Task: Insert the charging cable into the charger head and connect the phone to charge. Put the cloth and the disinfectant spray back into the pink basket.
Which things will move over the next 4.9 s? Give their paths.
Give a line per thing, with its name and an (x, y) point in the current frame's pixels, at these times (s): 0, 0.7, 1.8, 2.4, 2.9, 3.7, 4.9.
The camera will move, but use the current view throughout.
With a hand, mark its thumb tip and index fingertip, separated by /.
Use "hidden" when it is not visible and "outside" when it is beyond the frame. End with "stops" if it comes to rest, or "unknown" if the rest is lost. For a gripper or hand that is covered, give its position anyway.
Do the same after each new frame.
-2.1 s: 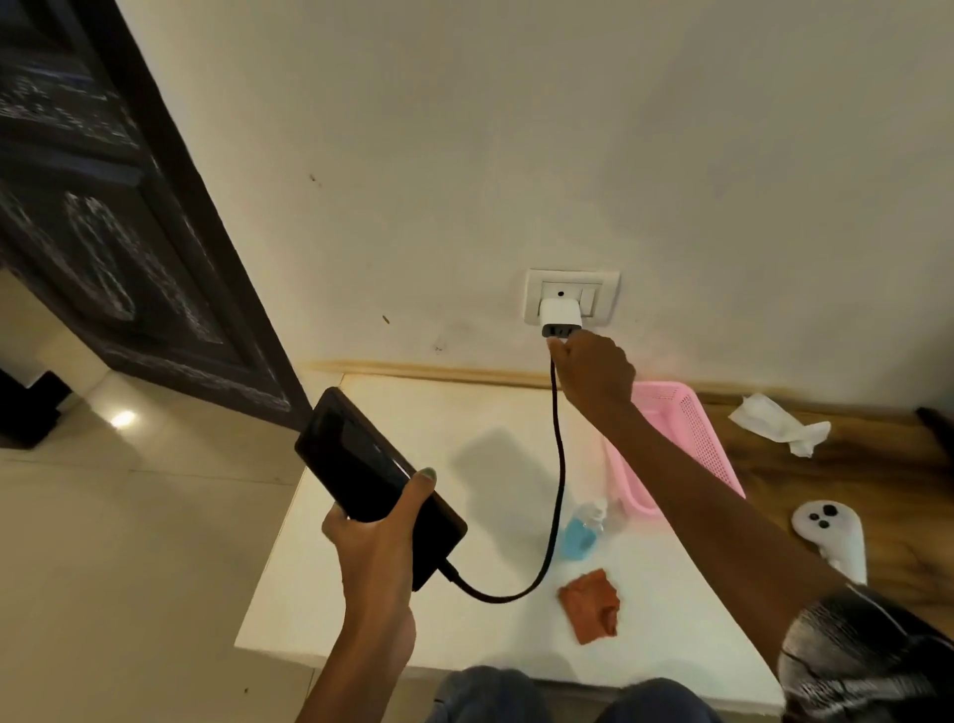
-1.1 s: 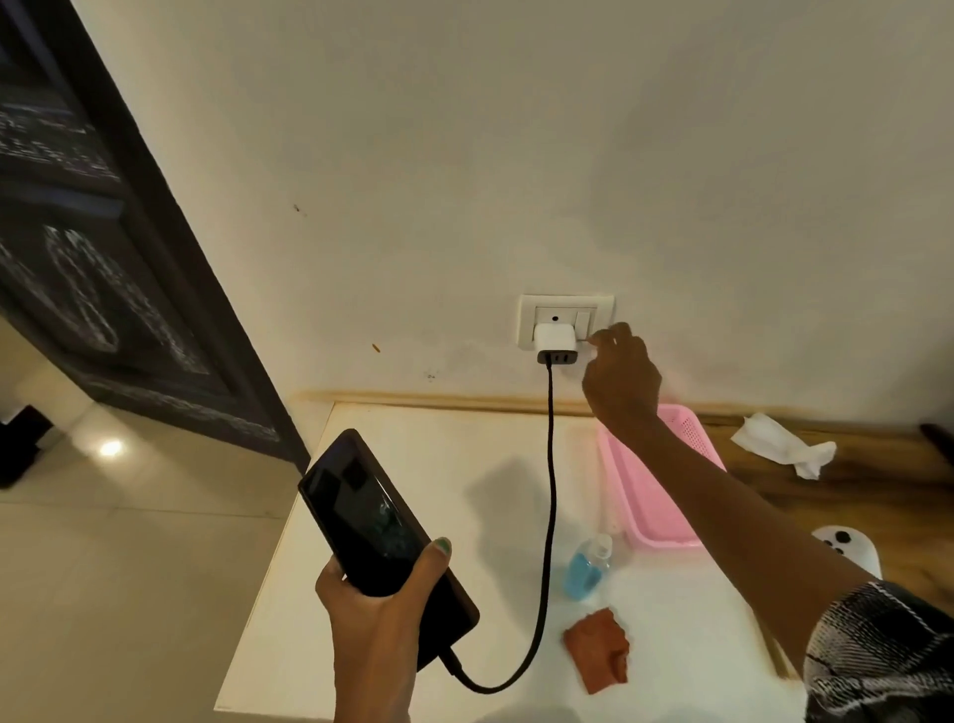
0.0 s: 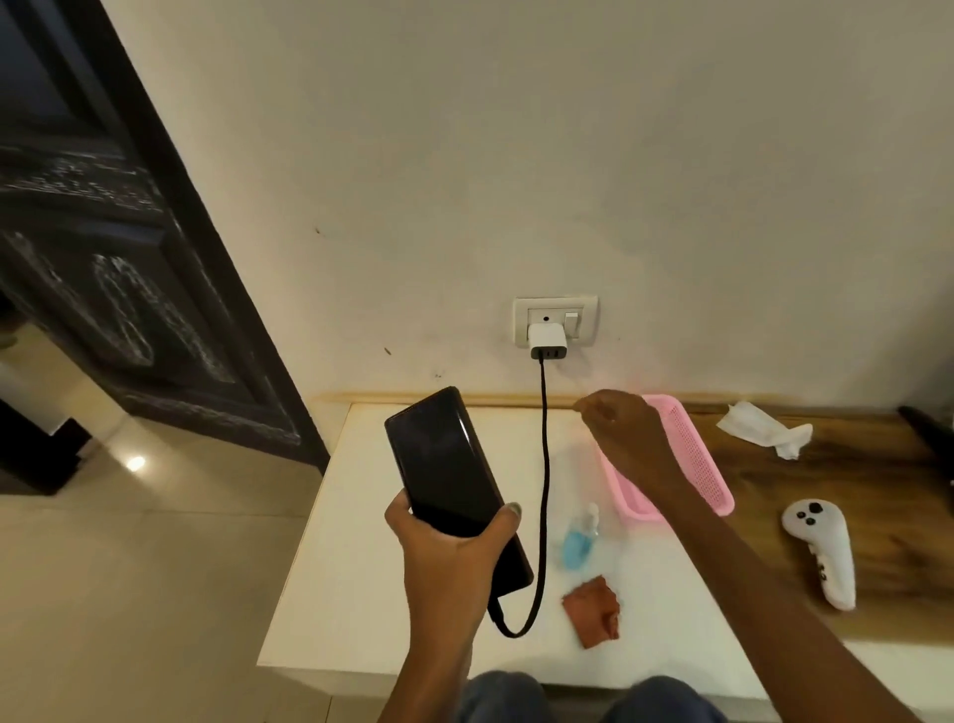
black smartphone: (458, 492) (481, 503) (484, 516) (447, 514) (439, 534) (438, 561) (445, 557)
black charging cable: (544, 514) (538, 461) (537, 454) (535, 474) (511, 488) (620, 462) (620, 462)
left hand: (519, 501)/(432, 473) (492, 505)/(448, 467) (443, 506)/(442, 482) (402, 513)/(414, 493) (404, 537)/(414, 518) (420, 562)/(435, 580) (433, 581)/(446, 586)
right hand: (588, 405)/(574, 410) (520, 526)/(516, 514) (531, 535)/(517, 523) (479, 568)/(486, 498) (454, 573)/(461, 520) (463, 527)/(456, 538) (504, 569)/(499, 561)

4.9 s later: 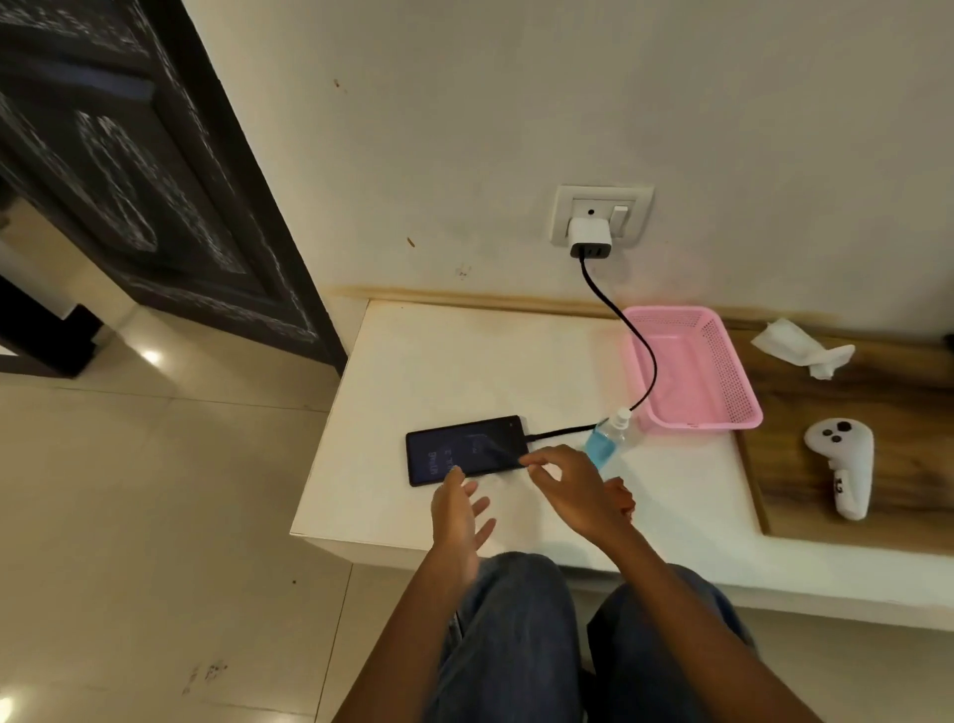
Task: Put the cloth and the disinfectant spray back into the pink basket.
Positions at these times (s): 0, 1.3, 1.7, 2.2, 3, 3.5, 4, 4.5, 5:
small orange cloth: (620, 496) (626, 499) (635, 493) (695, 449) (697, 402) (689, 402) stops
small blue spray bottle: (607, 440) (607, 440) (607, 440) (607, 440) (607, 440) (612, 442) (614, 439) (714, 381) (678, 334)
left hand: (459, 471)/(469, 477) (610, 481)/(606, 493) (615, 474)/(616, 477) (698, 454)/(682, 447) (726, 388)/(713, 380) (629, 458)/(633, 443) (616, 484)/(600, 444) (646, 475)/(627, 433) (628, 471)/(602, 430)
right hand: (529, 464)/(523, 457) (639, 489)/(637, 480) (647, 504)/(654, 481) (717, 455)/(730, 435) (721, 390)/(725, 381) (635, 445)/(635, 431) (604, 447)/(622, 431) (701, 386)/(722, 377) (667, 336)/(684, 333)

